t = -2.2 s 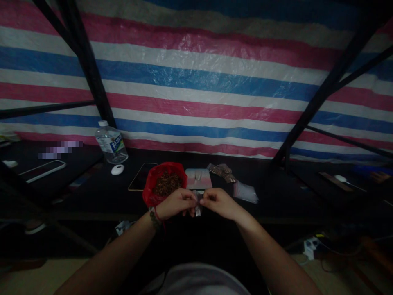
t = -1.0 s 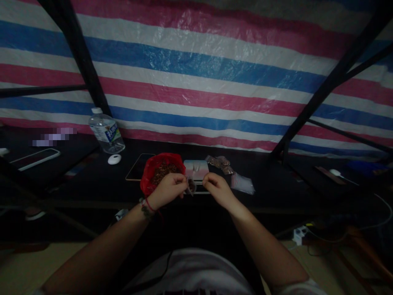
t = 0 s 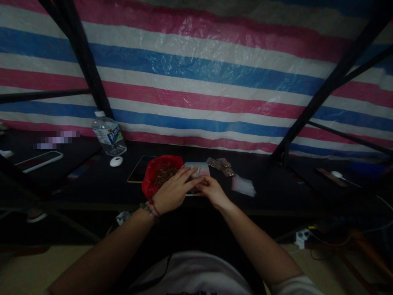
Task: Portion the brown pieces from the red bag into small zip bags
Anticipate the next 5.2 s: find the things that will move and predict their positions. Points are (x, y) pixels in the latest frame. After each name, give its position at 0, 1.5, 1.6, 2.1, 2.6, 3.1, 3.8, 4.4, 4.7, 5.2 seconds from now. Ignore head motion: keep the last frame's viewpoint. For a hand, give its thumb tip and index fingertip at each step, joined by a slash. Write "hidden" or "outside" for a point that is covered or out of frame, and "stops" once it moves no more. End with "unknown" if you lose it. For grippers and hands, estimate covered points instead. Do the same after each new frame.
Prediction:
small clear zip bag: (194, 185) (157, 157) (156, 159) (158, 163) (163, 166) (174, 169) (196, 175) (199, 179) (216, 164) (242, 164)
left hand: (183, 188)/(201, 178) (165, 162)/(159, 153) (166, 162)/(160, 154) (166, 164)/(161, 157) (167, 168)/(164, 160) (174, 172)/(169, 161) (192, 182)/(190, 174) (191, 182)/(191, 184) (183, 182)/(183, 176) (170, 183)/(171, 172)
right hand: (195, 186)/(196, 182) (197, 186)/(196, 175) (197, 186)/(196, 176) (198, 186)/(197, 176) (200, 184)/(199, 175) (200, 181)/(196, 179) (205, 177)/(205, 178) (209, 175)/(209, 176) (229, 164)/(227, 164) (253, 160)/(251, 157)

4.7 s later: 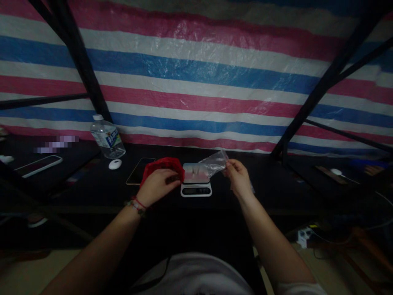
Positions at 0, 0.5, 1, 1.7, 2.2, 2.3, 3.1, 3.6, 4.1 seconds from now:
small clear zip bag: (214, 164) (240, 163) (248, 176) (241, 180) (241, 180) (241, 181) hidden hidden hidden
stack of empty zip bags: (252, 188) (252, 188) (252, 188) (252, 188) (252, 188) (252, 188) (233, 184) stops
left hand: (181, 183)/(181, 177) (169, 184)/(170, 173) (173, 183)/(168, 172) (174, 182)/(167, 170) (174, 187)/(171, 174) stops
right hand: (226, 164)/(225, 163) (250, 159)/(249, 157) (251, 170)/(249, 164) (241, 175)/(239, 171) unknown

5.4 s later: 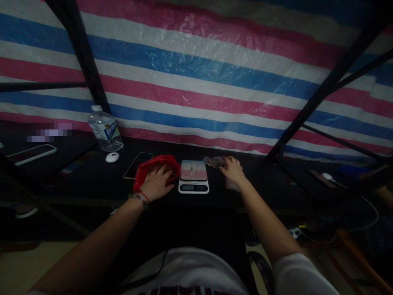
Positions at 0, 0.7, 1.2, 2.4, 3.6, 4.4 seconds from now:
small clear zip bag: (220, 162) (198, 159) (195, 171) (190, 205) (191, 198) (185, 182)
left hand: (173, 185)/(173, 171) (189, 183)/(189, 174) (190, 183)/(188, 187) (192, 192)/(193, 192) (192, 199)/(191, 206) (174, 181)/(172, 190)
right hand: (221, 167)/(223, 157) (210, 159)/(207, 158) (202, 175)/(202, 177) (195, 188)/(193, 191) (189, 196)/(192, 201) (191, 191)/(188, 179)

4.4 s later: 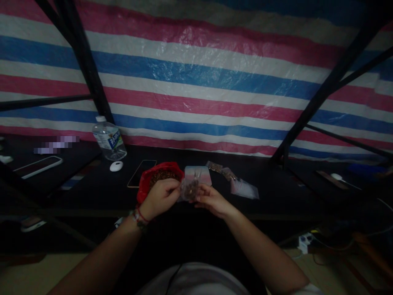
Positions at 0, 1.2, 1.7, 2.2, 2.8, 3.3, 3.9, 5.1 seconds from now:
small clear zip bag: (190, 189) (167, 174) (163, 170) (162, 172) (164, 168) (179, 179) (194, 196) (239, 186)
left hand: (178, 189)/(176, 199) (170, 181)/(161, 158) (170, 180)/(155, 156) (169, 181)/(152, 157) (163, 174)/(150, 156) (170, 177)/(171, 178) (193, 196)/(195, 193) (193, 200)/(194, 202)
right hand: (196, 199)/(193, 186) (171, 170)/(167, 173) (168, 168)/(165, 169) (168, 168)/(164, 169) (175, 165)/(174, 166) (186, 175)/(186, 172) (202, 201)/(192, 183) (240, 194)/(238, 177)

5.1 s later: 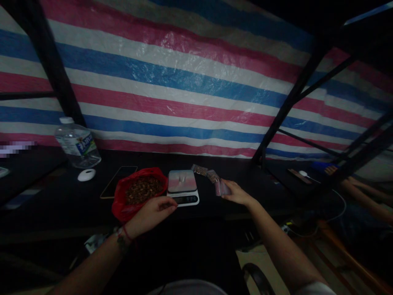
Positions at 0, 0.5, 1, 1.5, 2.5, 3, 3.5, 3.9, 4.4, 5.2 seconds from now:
small clear zip bag: (223, 188) (231, 182) hidden hidden hidden hidden hidden hidden hidden hidden
stack of empty zip bags: (225, 190) (226, 190) (221, 195) (217, 205) (227, 191) (229, 191) (230, 195) (232, 198) (230, 198) (229, 193)
left hand: (176, 207)/(178, 208) (175, 209)/(177, 210) (175, 211)/(178, 210) (199, 218)/(207, 199) (217, 193)/(218, 181) (220, 197)/(217, 179) (217, 196)/(221, 185) (220, 197)/(224, 190) (221, 198)/(221, 198) (212, 200)/(222, 197)
right hand: (224, 196)/(222, 179) (228, 186)/(229, 173) (219, 209)/(218, 185) (223, 209)/(214, 202) (230, 198)/(229, 193) (228, 199)/(227, 190) (229, 199)/(226, 197) (232, 200)/(226, 198) (229, 202)/(228, 203) (239, 200)/(233, 200)

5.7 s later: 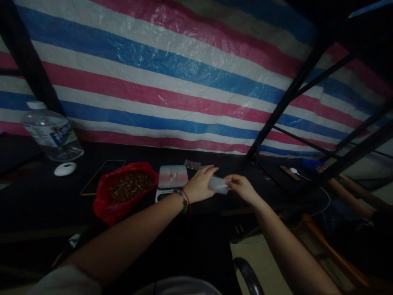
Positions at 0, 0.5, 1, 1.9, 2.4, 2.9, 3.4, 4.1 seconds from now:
small zip bag of brown pieces: (207, 172) (207, 172) (206, 171) (168, 191) (171, 195) (169, 190) (169, 198) (167, 202)
stack of empty zip bags: (218, 185) (221, 194) (216, 192) (216, 192) (210, 188) (216, 185) stops
left hand: (214, 192)/(219, 172) (215, 200)/(218, 204) (189, 201)/(204, 197) (163, 190)/(159, 194) (167, 193)/(163, 197) (166, 190)/(164, 194) (169, 195)/(164, 200) (169, 195)/(165, 202)
right hand: (226, 183)/(224, 181) (232, 201)/(225, 201) (206, 174)/(209, 170) (207, 197)/(205, 175) (207, 195)/(209, 179) (182, 175)/(181, 171) (162, 204)/(159, 196) (166, 200)/(160, 198)

